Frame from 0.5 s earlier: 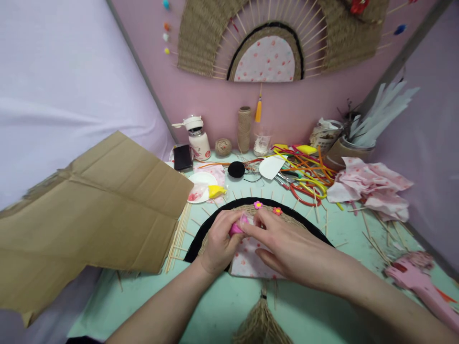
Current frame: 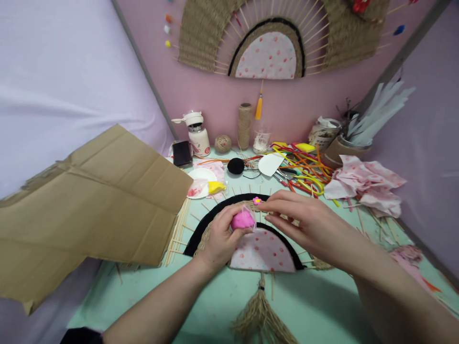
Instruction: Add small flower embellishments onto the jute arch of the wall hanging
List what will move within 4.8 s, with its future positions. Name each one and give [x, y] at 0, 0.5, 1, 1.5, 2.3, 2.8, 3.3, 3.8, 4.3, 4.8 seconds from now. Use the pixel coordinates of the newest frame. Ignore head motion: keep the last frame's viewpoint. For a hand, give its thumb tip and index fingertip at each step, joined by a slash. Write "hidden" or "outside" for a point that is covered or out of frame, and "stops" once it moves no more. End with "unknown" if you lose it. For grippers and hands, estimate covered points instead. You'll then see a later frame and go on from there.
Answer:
pink clay in plastic wrapper: [243, 220] [249, 239] [248, 240] [249, 240] [250, 239] [250, 242] [252, 251] stops
small pink clay ball: hidden hidden hidden hidden hidden [274, 223] [269, 236] [254, 243] stops
left hand: [249, 225]/[248, 208] [255, 243]/[258, 226] [246, 246]/[253, 237] [241, 242]/[248, 234] [245, 242]/[249, 233] [252, 246]/[251, 236] [254, 239]/[259, 238] [256, 245]/[257, 248] [255, 246]/[254, 249] [254, 240]/[252, 246]
right hand: [267, 215]/[252, 211] [264, 241]/[256, 235] [258, 242]/[252, 238] [258, 242]/[254, 240] [260, 239]/[256, 238] [278, 222]/[276, 226] [272, 234]/[268, 232] [265, 250]/[254, 235] [252, 239]/[236, 237] [255, 241]/[248, 240]

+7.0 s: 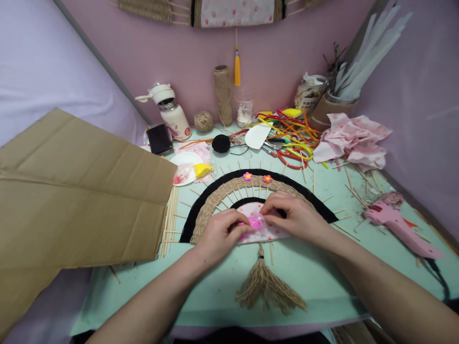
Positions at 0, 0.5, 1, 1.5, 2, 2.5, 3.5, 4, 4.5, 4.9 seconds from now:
left hand: [251, 225]/[251, 229] [250, 225]/[251, 228] [235, 206]/[238, 199] [220, 195]/[224, 208] [221, 196]/[224, 199] [218, 194]/[221, 194] [176, 181]/[203, 172] [169, 180]/[200, 171] [174, 182]/[206, 171] [166, 182]/[201, 168]
right hand: [263, 216]/[262, 218] [263, 220]/[262, 224] [271, 200]/[272, 205] [242, 176]/[245, 182] [239, 181]/[240, 187] [242, 177]/[245, 181] [214, 245]/[194, 206] [214, 241]/[194, 203] [206, 254]/[192, 205] [203, 276]/[183, 212]

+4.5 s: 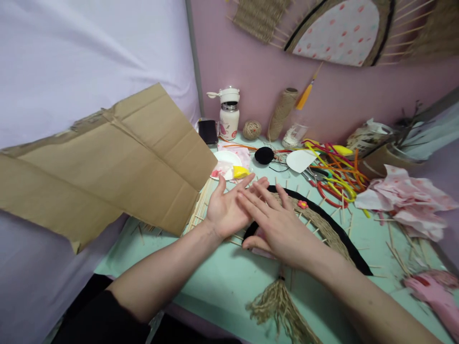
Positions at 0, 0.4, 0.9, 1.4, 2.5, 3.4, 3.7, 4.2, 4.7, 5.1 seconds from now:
small pink clay ball: hidden hidden hidden hidden [243, 218] [283, 193] [279, 191] [272, 188] [267, 186] [267, 187]
left hand: [224, 173]/[254, 173] [219, 170]/[252, 169] [222, 172]/[256, 173] [220, 171]/[253, 170] [234, 182]/[265, 185] [224, 172]/[247, 174] [226, 172]/[246, 175] [233, 176]/[249, 180] stops
right hand: [237, 249]/[235, 198] [235, 268]/[230, 202] [236, 281]/[228, 207] [239, 285]/[228, 208] [248, 215]/[240, 213] [279, 183]/[276, 171] [274, 181]/[268, 172] [270, 183]/[262, 177] [269, 185]/[261, 178] [275, 183]/[264, 176]

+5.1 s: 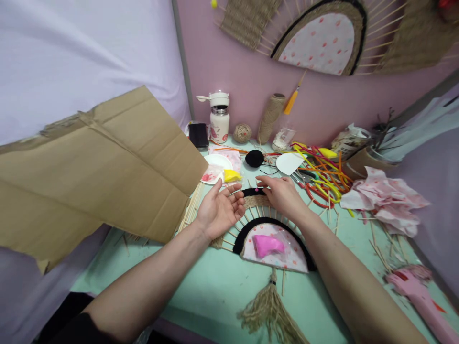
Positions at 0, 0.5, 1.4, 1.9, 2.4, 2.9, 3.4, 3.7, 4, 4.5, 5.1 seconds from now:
pink clay in plastic wrapper: [269, 246] [269, 246] [269, 246] [269, 246] [269, 246] [268, 233] [255, 203] [250, 202] [249, 202] [249, 203] [256, 216]
left hand: [223, 180]/[240, 185] [223, 180]/[239, 186] [224, 180]/[239, 186] [224, 180]/[239, 186] [235, 183]/[244, 190] [268, 239]/[270, 228] [258, 209]/[254, 199] [253, 206]/[251, 199] [253, 205]/[250, 200] [253, 207]/[250, 203] [259, 222]/[259, 217]
right hand: [265, 187]/[255, 179] [269, 190]/[254, 183] [267, 194]/[254, 187] [267, 195]/[255, 191] [274, 188]/[261, 182] [293, 181]/[284, 171] [268, 202]/[264, 206] [264, 203]/[259, 203] [262, 204]/[261, 205] [266, 205]/[264, 206] [285, 206]/[287, 212]

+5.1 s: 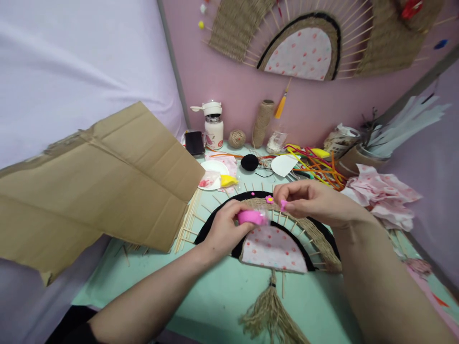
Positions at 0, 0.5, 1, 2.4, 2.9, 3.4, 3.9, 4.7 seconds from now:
pink clay in plastic wrapper: [252, 219] [257, 240] [257, 240] [257, 240] [257, 240] [257, 240] [261, 240] [264, 241]
small pink clay piece: [283, 204] [252, 223] [268, 201] hidden hidden hidden hidden hidden
left hand: [256, 225]/[255, 220] [255, 210]/[260, 212] [255, 211]/[247, 218] [253, 211]/[255, 208] [257, 210]/[250, 219] [260, 224]/[255, 215] [258, 233]/[264, 221] [277, 253]/[269, 234]
right hand: [276, 208]/[280, 213] [262, 217]/[246, 220] [274, 204]/[263, 201] [281, 204]/[282, 208] [294, 230]/[293, 237] [291, 237]/[289, 243] [288, 239]/[286, 245] [284, 239]/[281, 245]

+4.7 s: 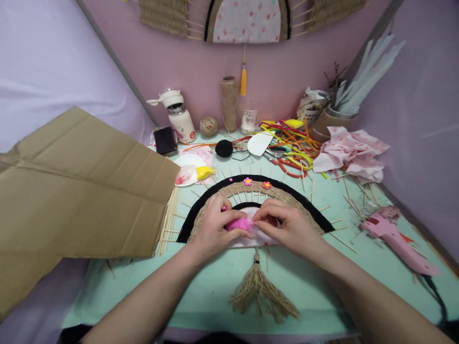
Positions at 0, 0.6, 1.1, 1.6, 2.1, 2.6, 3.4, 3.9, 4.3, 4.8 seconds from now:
pink clay in plastic wrapper: [240, 226] [242, 227] [241, 233] [241, 233] [242, 232] [236, 220] [241, 223] [234, 219] [243, 231] [223, 242]
left hand: [253, 234]/[246, 218] [258, 241]/[249, 222] [232, 203]/[235, 194] [226, 211]/[231, 210] [243, 225]/[243, 213] [246, 225]/[243, 215] [248, 225]/[247, 216] [243, 221]/[242, 212] [259, 242]/[251, 208] [206, 190]/[216, 185]
right hand: [256, 220]/[254, 226] [259, 219]/[260, 223] [263, 208]/[262, 207] [264, 212]/[265, 214] [262, 211]/[258, 203] [261, 208]/[261, 210] [255, 215]/[251, 218] [260, 219]/[241, 214] [269, 204]/[260, 206] [227, 190]/[218, 192]

